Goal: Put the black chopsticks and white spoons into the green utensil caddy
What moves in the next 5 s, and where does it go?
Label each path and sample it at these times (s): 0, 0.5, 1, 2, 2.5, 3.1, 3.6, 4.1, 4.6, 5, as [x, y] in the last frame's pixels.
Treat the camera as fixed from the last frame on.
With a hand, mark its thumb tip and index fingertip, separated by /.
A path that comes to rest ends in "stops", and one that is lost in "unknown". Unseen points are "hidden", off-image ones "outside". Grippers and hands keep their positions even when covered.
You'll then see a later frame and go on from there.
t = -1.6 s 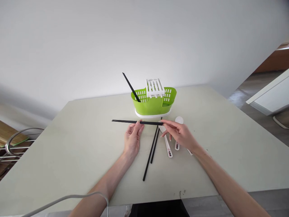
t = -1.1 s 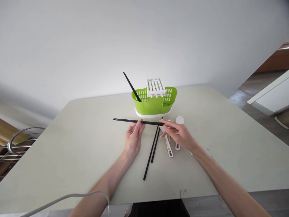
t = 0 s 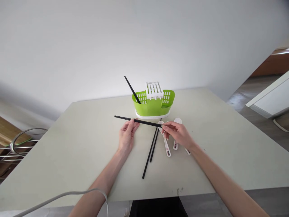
pair of black chopsticks: [139, 121] [137, 120] [106, 83] [133, 92] stops
pair of black chopsticks: [152, 146] [152, 146] [152, 146] [152, 146] [152, 146] [152, 146] [146, 132] [151, 130] [134, 122] [137, 122]
left hand: [133, 120]/[133, 122] [120, 115]/[121, 117] [83, 71]/[85, 76] [130, 84]/[127, 86] [129, 85]/[129, 91] [157, 136]/[149, 135] [136, 140]/[140, 142] [152, 136]/[148, 134] [130, 119]/[132, 120] [134, 121]/[136, 122]
right hand: [163, 127]/[161, 129] [165, 127]/[162, 128] [167, 125]/[164, 128] [168, 123]/[166, 128] [168, 123]/[166, 127] [168, 122]/[167, 127] [168, 123]/[166, 127] [167, 125]/[165, 129] [163, 134]/[156, 130] [163, 132]/[158, 129]

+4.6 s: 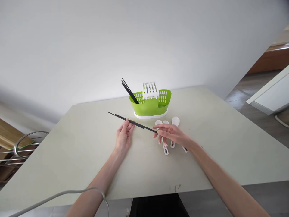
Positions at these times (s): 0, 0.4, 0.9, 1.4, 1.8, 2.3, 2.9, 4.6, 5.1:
pair of black chopsticks: [131, 122] [134, 122] [136, 123] [135, 123] [134, 123] [135, 124] [112, 102] [119, 94] [119, 94]
left hand: [128, 120]/[129, 120] [131, 121]/[133, 122] [139, 125]/[140, 126] [139, 125]/[140, 127] [141, 126]/[142, 129] [129, 122]/[131, 122] [103, 98]/[104, 102] [124, 95]/[123, 100] [118, 123]/[121, 129]
right hand: [159, 133]/[152, 129] [159, 131]/[154, 128] [157, 132]/[153, 130] [157, 129]/[152, 127] [155, 132]/[152, 132] [156, 131]/[155, 132] [159, 130]/[156, 128] [170, 117]/[168, 120] [175, 123]/[176, 118]

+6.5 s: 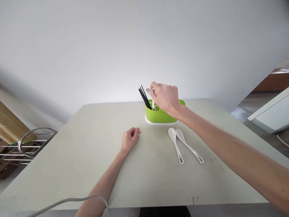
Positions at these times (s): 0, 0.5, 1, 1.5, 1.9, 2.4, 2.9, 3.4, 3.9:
white spoon: [152, 98] [149, 100] [147, 102] stops
white spoon: [188, 146] [188, 146] [188, 146] [188, 146] [186, 146] [178, 119] [153, 97] [147, 103] [146, 105]
right hand: [153, 89]/[153, 90] [147, 102]/[144, 101] [145, 104]/[144, 100] [176, 128]/[172, 126] [179, 134]/[182, 136] [175, 104]/[174, 104] [153, 85]/[152, 85] [149, 101]/[150, 101] [148, 107]/[148, 104]

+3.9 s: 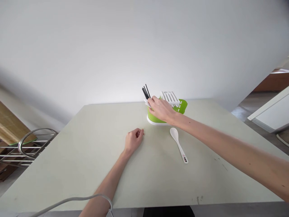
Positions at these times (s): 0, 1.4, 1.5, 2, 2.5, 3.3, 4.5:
white spoon: [179, 145] [181, 146] [176, 141] [161, 97] [154, 106] [191, 102] [191, 102]
right hand: [151, 107]/[150, 104] [172, 134]/[175, 136] [170, 127]/[173, 131] [160, 88]/[159, 90] [153, 105]/[155, 107] [172, 119]/[168, 119] [173, 125]/[177, 112]

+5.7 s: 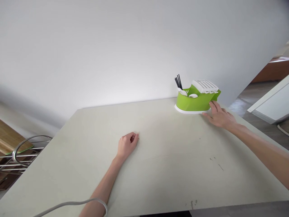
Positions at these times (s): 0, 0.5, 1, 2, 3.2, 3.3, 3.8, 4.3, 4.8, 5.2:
green utensil caddy: [198, 99] [199, 99] [199, 99] [199, 99] [199, 99] [199, 99] [199, 99] [199, 99] [199, 102] [187, 107]
right hand: [203, 111]/[210, 102] [186, 127]/[190, 120] [164, 132]/[164, 124] [165, 132]/[163, 124] [166, 132]/[164, 125] [167, 131]/[166, 122] [184, 120]/[194, 110] [206, 110]/[212, 99] [204, 116]/[206, 106] [189, 123]/[191, 112]

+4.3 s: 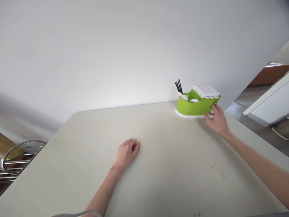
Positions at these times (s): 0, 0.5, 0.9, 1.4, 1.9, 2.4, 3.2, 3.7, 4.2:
pair of black chopsticks: [180, 88] [180, 88] [180, 88] [180, 88] [180, 88] [180, 88] [180, 88] [135, 111] [77, 119]
pair of black chopsticks: [179, 89] [179, 89] [179, 89] [179, 89] [179, 89] [179, 89] [179, 89] [136, 111] [77, 120]
pair of black chopsticks: [181, 87] [181, 87] [181, 87] [181, 87] [181, 87] [181, 87] [181, 87] [136, 111] [77, 119]
green utensil caddy: [198, 104] [198, 107] [186, 112] [160, 124] [154, 126] stops
left hand: [139, 143]/[135, 151] [139, 143]/[135, 151] [139, 143]/[135, 150] [139, 143]/[135, 150] [140, 142]/[135, 150] [134, 135]/[134, 141] [125, 88]/[123, 92] [144, 90]/[140, 96] [24, 67]/[30, 80]
right hand: [205, 116]/[210, 105] [203, 121]/[205, 111] [189, 129]/[191, 118] [168, 144]/[167, 131] [165, 143]/[162, 131] [172, 140]/[169, 128] [173, 140]/[170, 142] [171, 141]/[169, 143] [172, 143]/[169, 144]

